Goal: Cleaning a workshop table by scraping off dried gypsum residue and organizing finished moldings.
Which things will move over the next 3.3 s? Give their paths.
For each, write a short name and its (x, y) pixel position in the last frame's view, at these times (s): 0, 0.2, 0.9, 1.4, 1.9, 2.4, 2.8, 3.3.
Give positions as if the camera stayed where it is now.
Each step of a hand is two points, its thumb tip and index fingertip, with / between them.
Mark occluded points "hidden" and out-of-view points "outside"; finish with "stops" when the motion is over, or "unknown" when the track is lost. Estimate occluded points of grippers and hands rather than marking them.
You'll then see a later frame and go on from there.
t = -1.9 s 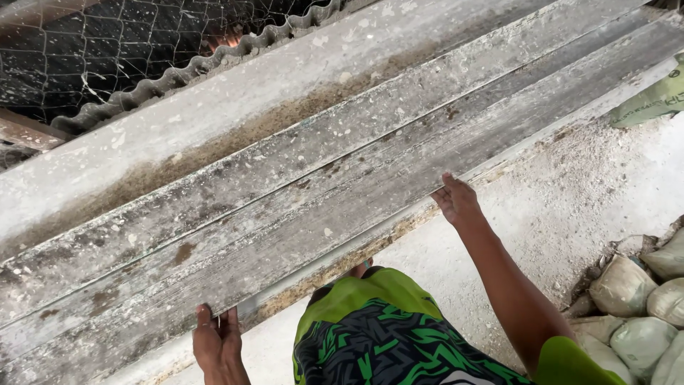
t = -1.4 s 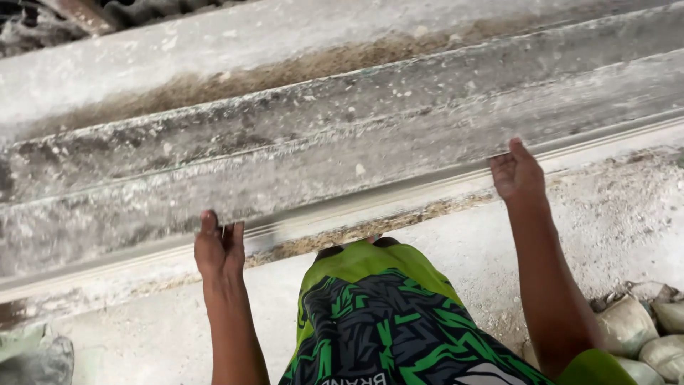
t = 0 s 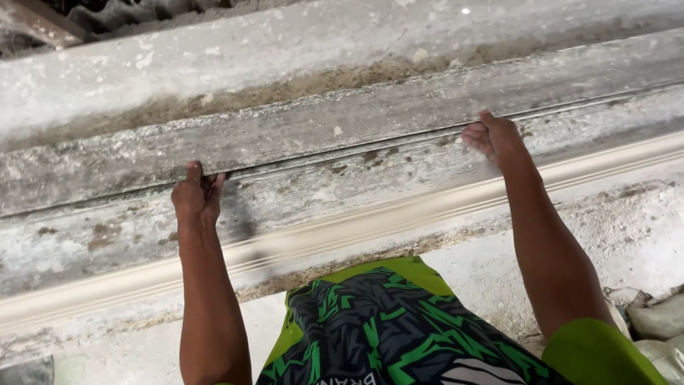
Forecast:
long grey plaster-stained mold: (353, 121) (355, 121) (357, 131) (389, 130) stops
long cream gypsum molding: (374, 219) (374, 219) (374, 219) (374, 219) (374, 219) (374, 219) (415, 207) (424, 205)
left hand: (190, 163)/(201, 166) (191, 164)/(200, 167) (202, 173)/(218, 186) (200, 225)/(197, 222) (232, 247)/(206, 237) (228, 247)/(195, 267) (218, 258)/(220, 263) (217, 253)/(219, 260)
right hand: (488, 110)/(479, 119) (487, 111)/(476, 120) (477, 121)/(469, 133) (516, 140)/(511, 149) (550, 196)/(551, 196) (587, 147)/(589, 154) (596, 163)/(586, 167) (632, 142)/(632, 144)

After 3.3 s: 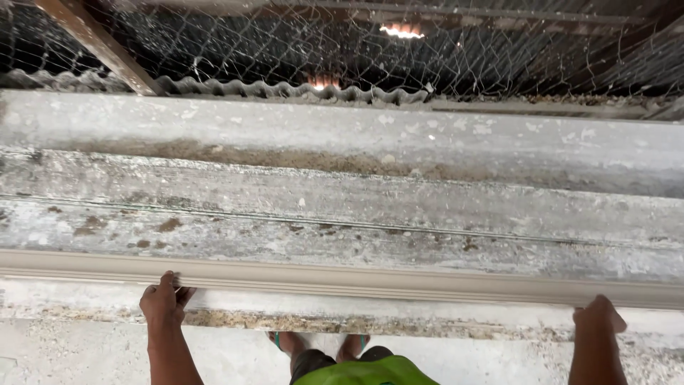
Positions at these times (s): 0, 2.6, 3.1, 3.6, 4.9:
long cream gypsum molding: (369, 284) outside hidden outside hidden

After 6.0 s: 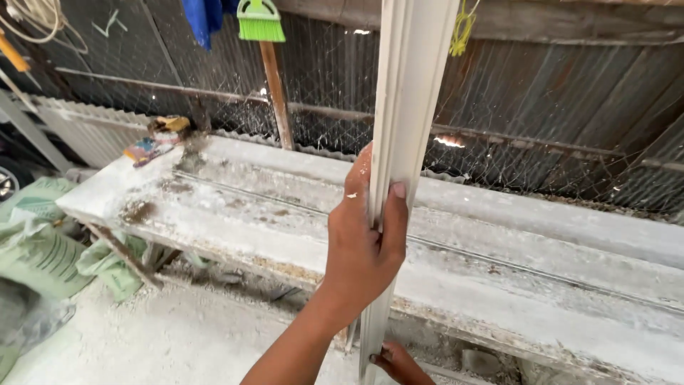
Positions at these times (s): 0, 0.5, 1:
long cream gypsum molding: (385, 251) (369, 281) (238, 284)
left hand: (396, 189)/(376, 142) (355, 190)/(325, 147) (77, 211)/outside
right hand: (372, 359)/(369, 355) (362, 363)/(361, 361) (279, 373)/(276, 373)

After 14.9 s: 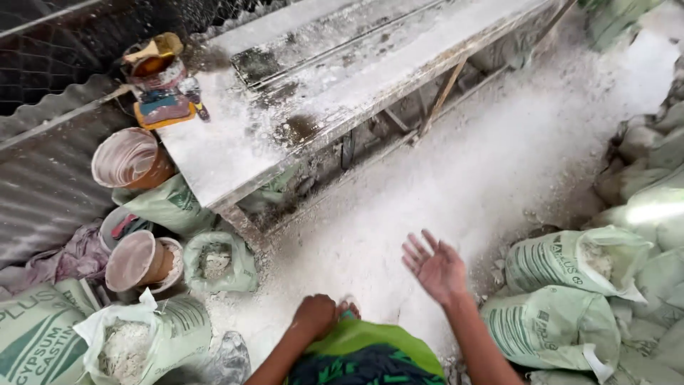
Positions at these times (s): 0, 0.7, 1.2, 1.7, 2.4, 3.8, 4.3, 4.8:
long grey plaster-stained mold: (427, 4) (427, 4) (427, 4) (435, 2) (439, 3) outside outside outside
left hand: (343, 313)/(331, 314) (378, 68)/(379, 59) (375, 1)/outside (380, 5)/(363, 9) outside/(369, 9) outside outside (396, 9)/(383, 4)
right hand: (439, 243)/(420, 232) (440, 74)/(446, 78) outside outside outside outside outside (388, 32)/(385, 47)

